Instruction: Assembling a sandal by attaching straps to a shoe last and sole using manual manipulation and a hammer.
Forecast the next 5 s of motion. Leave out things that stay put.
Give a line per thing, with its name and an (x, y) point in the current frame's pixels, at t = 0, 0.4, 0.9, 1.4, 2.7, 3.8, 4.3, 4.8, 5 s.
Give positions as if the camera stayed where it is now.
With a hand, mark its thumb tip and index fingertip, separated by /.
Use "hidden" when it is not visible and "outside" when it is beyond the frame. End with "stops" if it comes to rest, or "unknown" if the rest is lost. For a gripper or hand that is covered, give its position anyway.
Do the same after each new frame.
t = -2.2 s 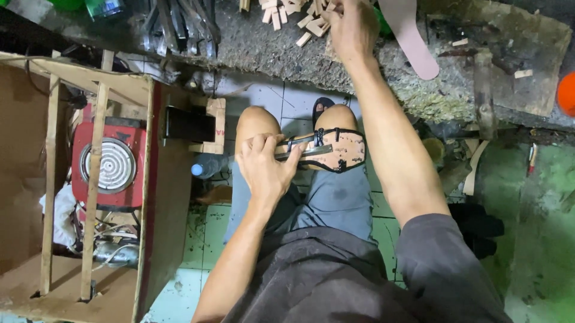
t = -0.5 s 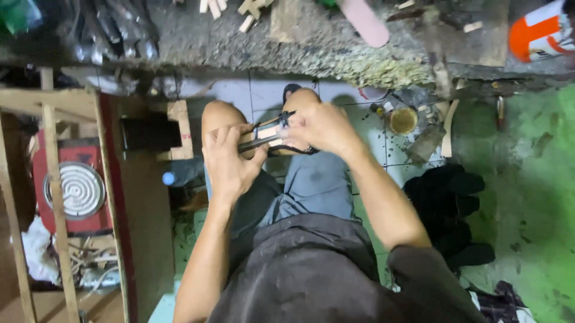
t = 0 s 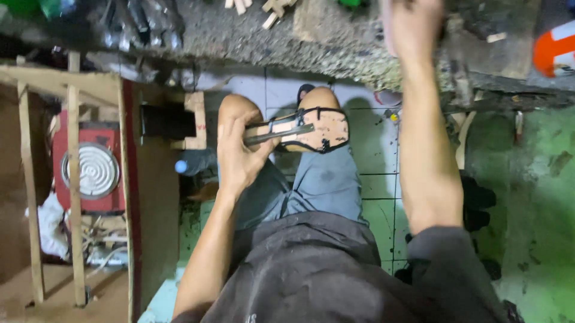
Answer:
black-strapped sandal on wooden shoe last: (296, 132) (283, 127) (279, 125) (290, 124) (297, 179) (286, 175) (289, 172) (285, 159) (285, 144)
pink sole: (348, 74) (316, 131) (297, 137) (295, 135) (299, 186) (290, 178) (293, 174) (282, 181) (283, 164)
left hand: (273, 137)/(258, 115) (213, 133)/(239, 117) (241, 136)/(237, 119) (251, 136)/(222, 119) (279, 164)/(283, 150) (290, 191)/(269, 169) (291, 177)/(276, 162) (283, 186)/(285, 148) (282, 171)/(282, 133)

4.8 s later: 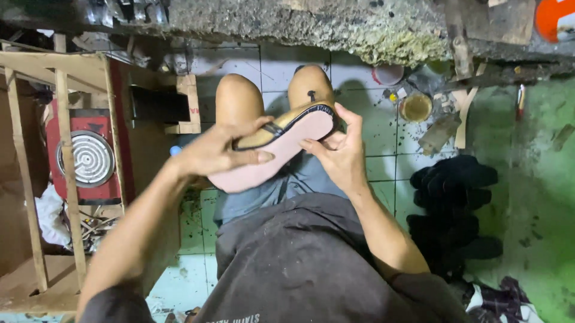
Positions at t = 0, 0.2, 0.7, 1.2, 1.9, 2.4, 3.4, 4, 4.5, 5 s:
black-strapped sandal on wooden shoe last: (277, 133) (277, 121) (271, 120) (269, 118) (267, 112) (272, 114) (277, 122) (300, 126) (287, 137) (283, 154)
pink sole: (273, 154) (276, 139) (281, 133) (276, 136) (267, 132) (269, 135) (278, 140) (300, 124) (289, 139) (285, 159)
left hand: (274, 160)/(276, 123) (274, 147)/(274, 109) (285, 142)/(267, 105) (278, 132)/(267, 109) (280, 123)/(272, 102) (264, 141)/(234, 99) (277, 142)/(262, 117) (288, 141)/(282, 127) (278, 142)/(273, 141) (266, 136)/(275, 138)
right hand: (300, 141)/(338, 95) (301, 139)/(323, 105) (287, 131)/(305, 102) (296, 121)/(297, 104) (312, 109)/(311, 86) (297, 130)/(282, 114) (285, 137)/(286, 107) (286, 140)/(333, 92) (292, 131)/(295, 118) (290, 138)/(290, 131)

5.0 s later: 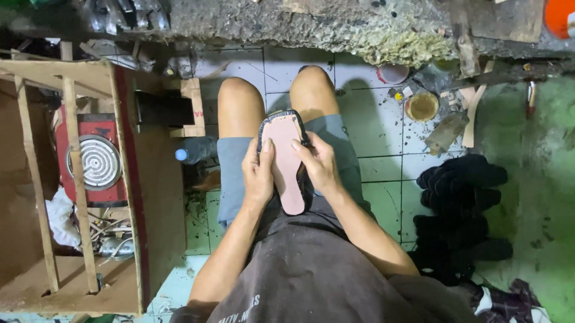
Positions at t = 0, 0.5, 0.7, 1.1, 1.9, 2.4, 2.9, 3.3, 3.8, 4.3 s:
black-strapped sandal on wooden shoe last: (285, 158) (289, 164) (289, 166) (269, 146) (276, 140) (276, 138) (280, 135) (279, 132) (267, 181) (217, 164)
pink sole: (287, 163) (290, 171) (290, 173) (251, 150) (268, 159) (289, 153) (290, 153) (285, 151) hidden hidden
left hand: (266, 140)/(276, 142) (273, 137)/(283, 139) (277, 137)/(282, 149) (229, 89)/(243, 90) (239, 149)/(198, 108) (290, 158)/(268, 122) (287, 152)/(271, 121) (278, 162)/(270, 118) (240, 177)/(220, 148) (171, 137)/(190, 118)
right hand: (291, 142)/(291, 135) (302, 135)/(296, 146) (298, 136)/(296, 148) (285, 149)/(274, 128) (292, 129)/(279, 114) (301, 153)/(290, 123) (304, 153)/(295, 124) (303, 149)/(292, 120) (285, 182)/(282, 166) (250, 191)/(228, 161)

